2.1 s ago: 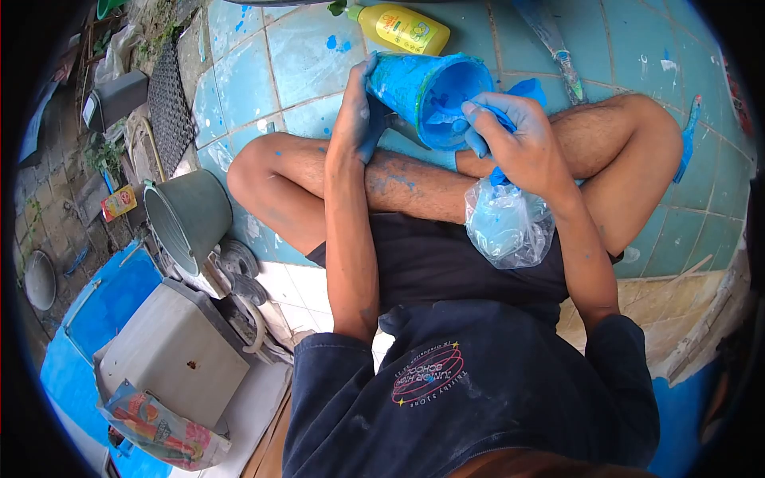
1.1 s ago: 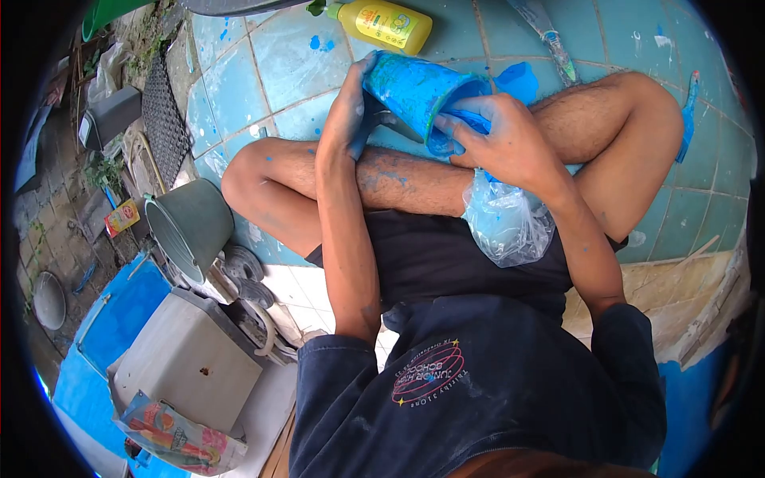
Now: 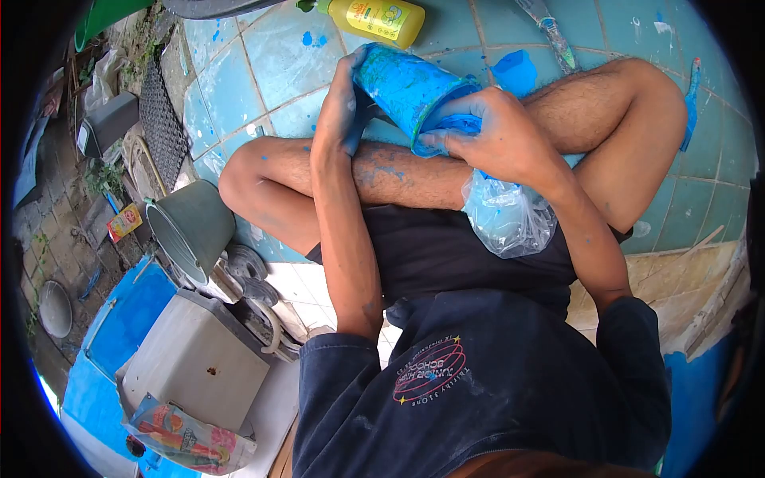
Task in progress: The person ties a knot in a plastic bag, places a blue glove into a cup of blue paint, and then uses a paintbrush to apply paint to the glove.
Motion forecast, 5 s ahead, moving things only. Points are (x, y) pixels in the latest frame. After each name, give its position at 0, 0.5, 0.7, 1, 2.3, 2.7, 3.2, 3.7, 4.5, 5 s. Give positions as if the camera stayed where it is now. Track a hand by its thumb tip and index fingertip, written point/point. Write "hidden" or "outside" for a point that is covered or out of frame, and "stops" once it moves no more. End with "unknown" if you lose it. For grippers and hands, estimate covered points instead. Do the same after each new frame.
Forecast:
blue paint-covered plastic cup: (415, 93) (415, 91) (412, 92) (411, 91) (416, 87) (416, 80) (430, 61) (423, 66) (430, 76) (431, 75)
clear plastic bag with blue paint: (502, 191) (504, 193) (504, 193) (505, 194) (503, 192) (492, 191) (518, 160) (492, 172) (488, 177) (489, 179)
left hand: (357, 48)/(390, 56) (355, 47)/(386, 51) (354, 48)/(385, 52) (353, 48)/(384, 52) (352, 49)/(380, 54) (346, 46)/(381, 55) (357, 47)/(385, 72) (347, 43)/(387, 51) (357, 42)/(395, 69) (361, 44)/(398, 67)
right hand: (440, 134)/(437, 120) (447, 110)/(451, 106) (449, 108)/(450, 104) (446, 113)/(447, 105) (449, 112)/(453, 95) (453, 100)/(459, 89) (477, 75)/(476, 69) (451, 84)/(454, 86) (442, 96)/(449, 89) (450, 95)/(458, 92)

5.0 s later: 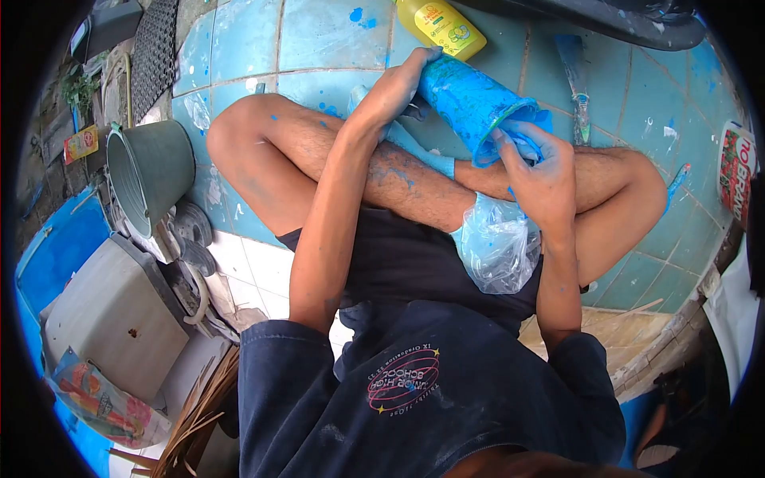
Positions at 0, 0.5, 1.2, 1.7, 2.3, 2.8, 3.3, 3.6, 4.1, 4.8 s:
blue paint-covered plastic cup: (476, 105) (479, 105) (480, 107) (477, 101) (473, 106) (482, 111) (527, 100) (525, 91) (544, 103) (564, 132)
clear plastic bag with blue paint: (504, 219) (506, 219) (506, 220) (509, 219) (519, 225) (532, 228) (554, 191) (561, 177) (572, 184) (599, 197)
left hand: (430, 49)/(443, 82) (432, 48)/(443, 80) (438, 52)/(446, 81) (431, 47)/(444, 77) (426, 43)/(447, 74) (441, 53)/(451, 90) (481, 58)/(499, 106) (482, 66)/(476, 93) (509, 105)/(501, 77) (463, 234)/(457, 131)
right hand: (499, 135)/(503, 134) (495, 137)/(501, 135) (509, 127)/(510, 123) (507, 134)/(512, 124) (510, 161)/(507, 142) (515, 146)/(531, 133) (585, 110)/(589, 121) (594, 110)/(589, 109) (622, 121)/(618, 124) (661, 144)/(654, 138)

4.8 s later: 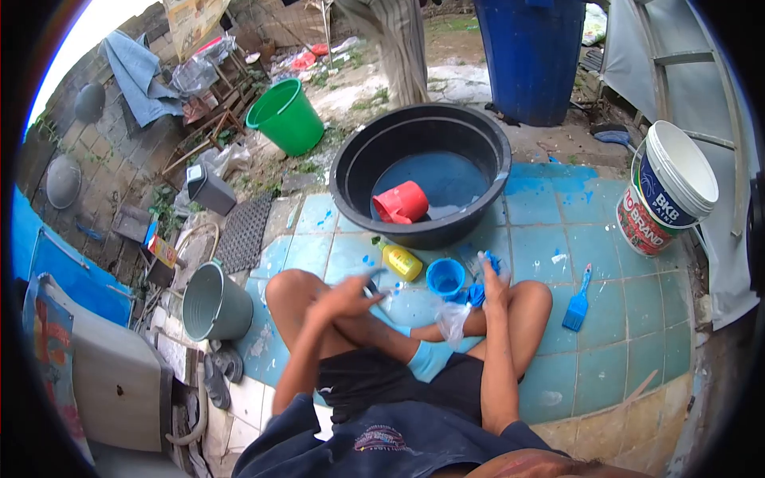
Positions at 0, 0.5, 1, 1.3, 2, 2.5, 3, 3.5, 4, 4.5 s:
blue paint-covered plastic cup: (446, 280) (446, 280) (446, 280) (446, 280) (446, 280) (446, 280) (450, 269) (532, 241) (546, 232) (541, 212)
clear plastic bag with blue paint: (470, 299) (484, 276) (464, 224) (447, 225) (428, 231) (436, 220) (456, 187) (476, 247) (510, 235) (501, 246)
left hand: (386, 296)/(383, 269) (310, 289)/(320, 250) (364, 220)/(357, 217) (425, 201)/(425, 217) (423, 230)/(432, 229) (432, 220)/(444, 221) (452, 181)/(457, 185) (478, 249)/(477, 248) (509, 235)/(512, 237) (500, 249)/(501, 248)
right hand: (482, 255)/(484, 256) (487, 206)/(491, 209) (419, 155)/(430, 155) (425, 158)/(429, 162) (454, 217)/(453, 227) (453, 279)/(480, 245) (455, 287)/(458, 255) (526, 263)/(542, 232) (552, 247)/(571, 221) (536, 215)/(562, 195)

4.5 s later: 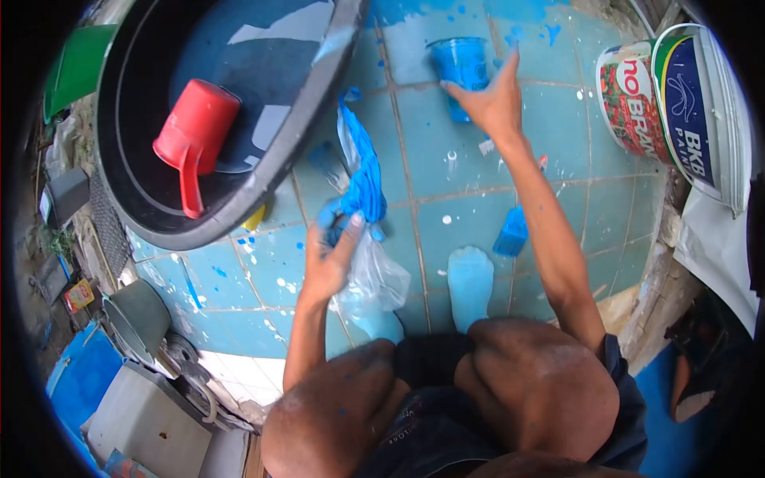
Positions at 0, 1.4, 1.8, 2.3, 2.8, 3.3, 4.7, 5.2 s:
blue paint-covered plastic cup: (460, 74) (471, 142) stops
clear plastic bag with blue paint: (365, 203) (407, 249) (389, 254) (387, 260) (395, 263) (396, 261) (395, 254) (394, 244)
left hand: (362, 219)/(365, 204) (393, 276)/(396, 239) (392, 261)/(389, 250) (361, 231)/(371, 258) (381, 232)/(392, 238) (383, 231)/(392, 232) (390, 244)/(383, 230) (386, 236)/(382, 226)
right hand: (450, 84)/(513, 46) (449, 223)/(445, 211) (424, 252)/(440, 256) (402, 261)/(400, 271) (392, 257)/(407, 257) (400, 249)/(405, 250) (402, 245)/(407, 249) (407, 243)/(405, 226)

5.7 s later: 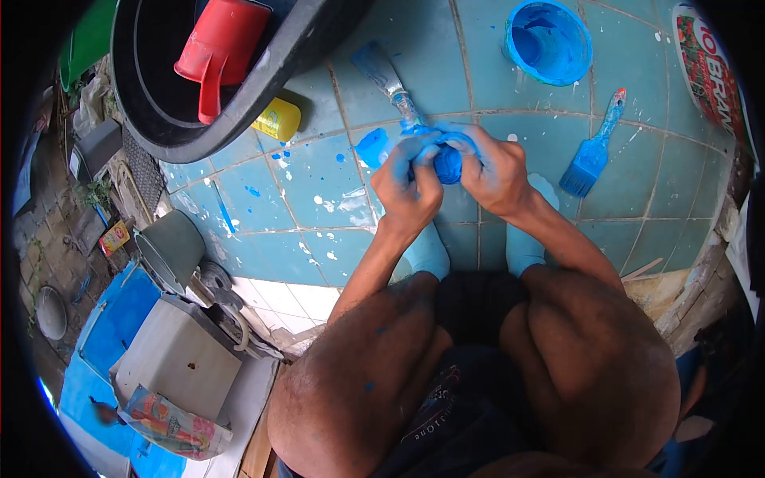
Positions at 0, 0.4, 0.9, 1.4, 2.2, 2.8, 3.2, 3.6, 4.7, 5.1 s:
clear plastic bag with blue paint: (446, 161) (447, 142) (459, 159) (461, 161) (451, 154) (452, 151) (449, 146) (455, 139) (494, 138) (530, 132)
left hand: (426, 142)/(431, 132) (433, 143)/(424, 120) (446, 143)/(454, 158) (445, 142)/(442, 129) (447, 146)/(443, 137) (438, 139)/(425, 118) (442, 137)/(433, 123) (458, 146)/(451, 123) (485, 125)/(479, 113) (540, 146)/(528, 113)
right hand: (457, 144)/(450, 126) (477, 136)/(468, 112) (467, 159)/(472, 155) (465, 165)/(475, 157) (462, 168)/(471, 162) (465, 160)/(470, 158) (476, 161)/(486, 166) (483, 164)/(484, 156) (510, 123)/(491, 134) (547, 104)/(521, 119)

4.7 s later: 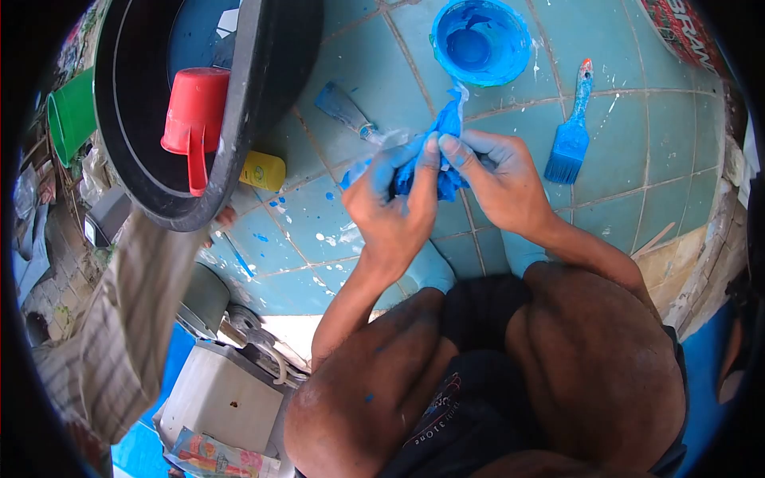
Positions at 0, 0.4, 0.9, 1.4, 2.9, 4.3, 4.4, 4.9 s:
clear plastic bag with blue paint: (440, 161) (471, 147) (499, 155) (502, 138) (498, 123) (528, 116) stops
left hand: (429, 151)/(421, 140) (484, 159)/(466, 127) (503, 121)/(511, 138) (503, 105)/(520, 129) (501, 111)/(505, 134) (525, 163)/(517, 125) (525, 164)/(518, 124) (522, 165)/(513, 131)
right hand: (448, 145)/(438, 156) (480, 115)/(462, 135) (504, 64)/(478, 87) (500, 60)/(488, 92) (497, 67)/(488, 81) (503, 44)/(492, 63) (503, 45)/(493, 62) (508, 41)/(497, 58)

